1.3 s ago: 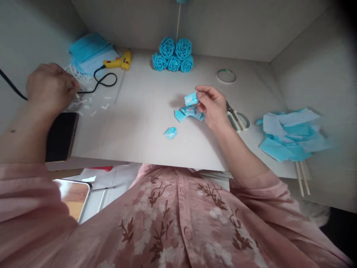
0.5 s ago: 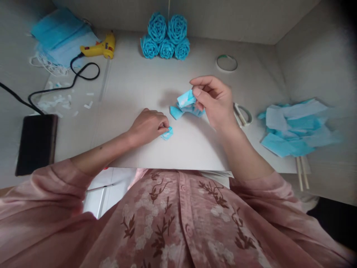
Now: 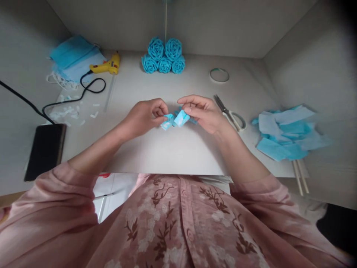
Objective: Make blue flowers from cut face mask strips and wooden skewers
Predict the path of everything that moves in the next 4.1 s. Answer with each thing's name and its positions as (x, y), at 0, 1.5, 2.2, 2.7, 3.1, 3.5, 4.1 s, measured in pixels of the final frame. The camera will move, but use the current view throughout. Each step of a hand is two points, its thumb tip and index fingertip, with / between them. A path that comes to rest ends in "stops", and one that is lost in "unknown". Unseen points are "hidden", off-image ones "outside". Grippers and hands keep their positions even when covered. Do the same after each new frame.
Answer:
folded blue mask petal: (168, 122) (171, 105) (172, 107) stops
left hand: (168, 118)/(165, 115) (171, 109)/(169, 118) (174, 111)/(171, 120) (175, 112)/(173, 120) (176, 113)/(173, 121) (175, 113)/(173, 121) (175, 113)/(169, 118)
right hand: (182, 109)/(177, 102) (180, 102)/(181, 95) (176, 104)/(181, 96) (177, 106)/(180, 96) (177, 106)/(180, 91) stops

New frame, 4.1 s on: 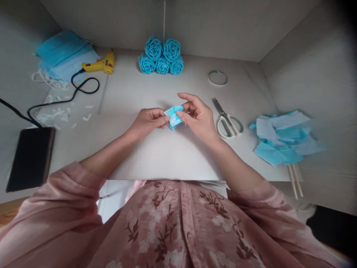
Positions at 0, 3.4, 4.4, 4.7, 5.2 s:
folded blue mask petal: (175, 118) (165, 111) (173, 112) (176, 112) (171, 107)
folded blue mask petal: (171, 113) (163, 108) (170, 109) (172, 109) (166, 104)
left hand: (173, 118)/(168, 122) (161, 103)/(158, 106) (171, 112)/(165, 117) (173, 114)/(167, 121) (169, 112)/(163, 118)

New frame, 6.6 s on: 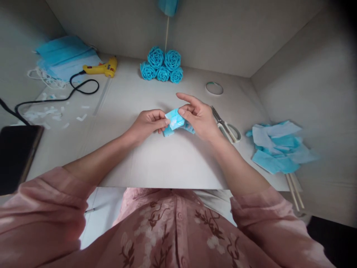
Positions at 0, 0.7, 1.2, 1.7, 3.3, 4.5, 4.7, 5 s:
folded blue mask petal: (176, 120) (177, 124) (175, 118) (174, 114) (155, 92) stops
folded blue mask petal: (171, 118) (172, 121) (170, 115) (169, 112) (152, 92) hidden hidden hidden
small pile of taped blue petals: (189, 128) (189, 128) (189, 128) (189, 128) (183, 122) (180, 132) stops
left hand: (172, 122)/(165, 124) (172, 125)/(166, 127) (170, 121)/(163, 123) (164, 112)/(165, 116) (146, 91)/(146, 95) (147, 94)/(152, 88) (144, 91)/(150, 81) (164, 98)/(160, 101)
right hand: (177, 109)/(174, 96) (173, 114)/(172, 96) (177, 108)/(179, 89) (174, 110)/(177, 90) (188, 112)/(183, 111) (189, 111)/(184, 111) (192, 111)/(186, 111) (191, 124)/(190, 125)

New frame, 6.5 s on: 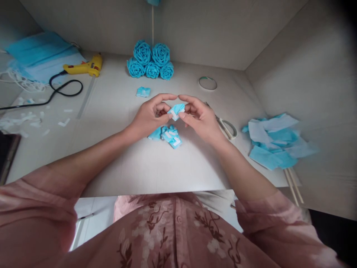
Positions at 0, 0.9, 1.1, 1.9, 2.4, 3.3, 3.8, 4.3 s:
pointed blue mask petal with white tape: (177, 112) (173, 112) (173, 109) (178, 105) (177, 111) (176, 112) (188, 99) (186, 104)
left hand: (173, 115)/(176, 98) (172, 115)/(167, 117) (170, 110)/(167, 114) (171, 113)/(171, 115) (171, 117)/(170, 119) (168, 117)/(169, 120) unknown
right hand: (178, 111)/(177, 98) (178, 111)/(175, 101) (176, 114)/(174, 102) (178, 110)/(178, 97) (175, 115)/(173, 102) (174, 114)/(174, 101) (187, 102)/(183, 95) (182, 108)/(178, 101)

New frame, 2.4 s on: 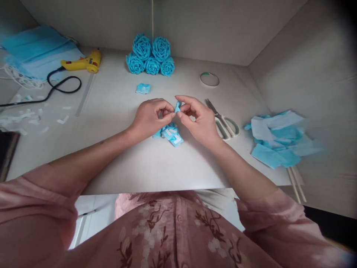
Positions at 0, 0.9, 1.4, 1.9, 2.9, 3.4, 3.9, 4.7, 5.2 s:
pointed blue mask petal with white tape: (178, 107) (177, 108) (184, 96) (178, 100) (176, 104) (177, 102) (178, 102) (174, 108) (174, 116)
white tape backing strip: hidden (172, 112) hidden hidden (128, 84) hidden hidden hidden hidden
right hand: (176, 112)/(173, 99) (175, 112)/(174, 97) (188, 99)/(184, 92) (183, 105)/(179, 98) (181, 108)/(178, 103) (182, 107)/(180, 102) (182, 107)/(180, 101) (178, 111)/(175, 106) (176, 113)/(175, 117)

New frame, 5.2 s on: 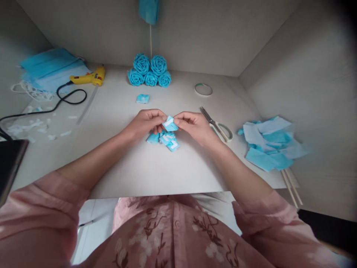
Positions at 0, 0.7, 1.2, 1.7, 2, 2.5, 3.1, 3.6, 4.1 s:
left hand: (169, 119)/(165, 125) (164, 113)/(163, 117) (166, 119)/(167, 120) (166, 120)/(165, 122) (165, 121)/(165, 123) (166, 122)/(165, 124) (166, 122)/(166, 125) (164, 122)/(165, 125) (168, 118)/(166, 120)

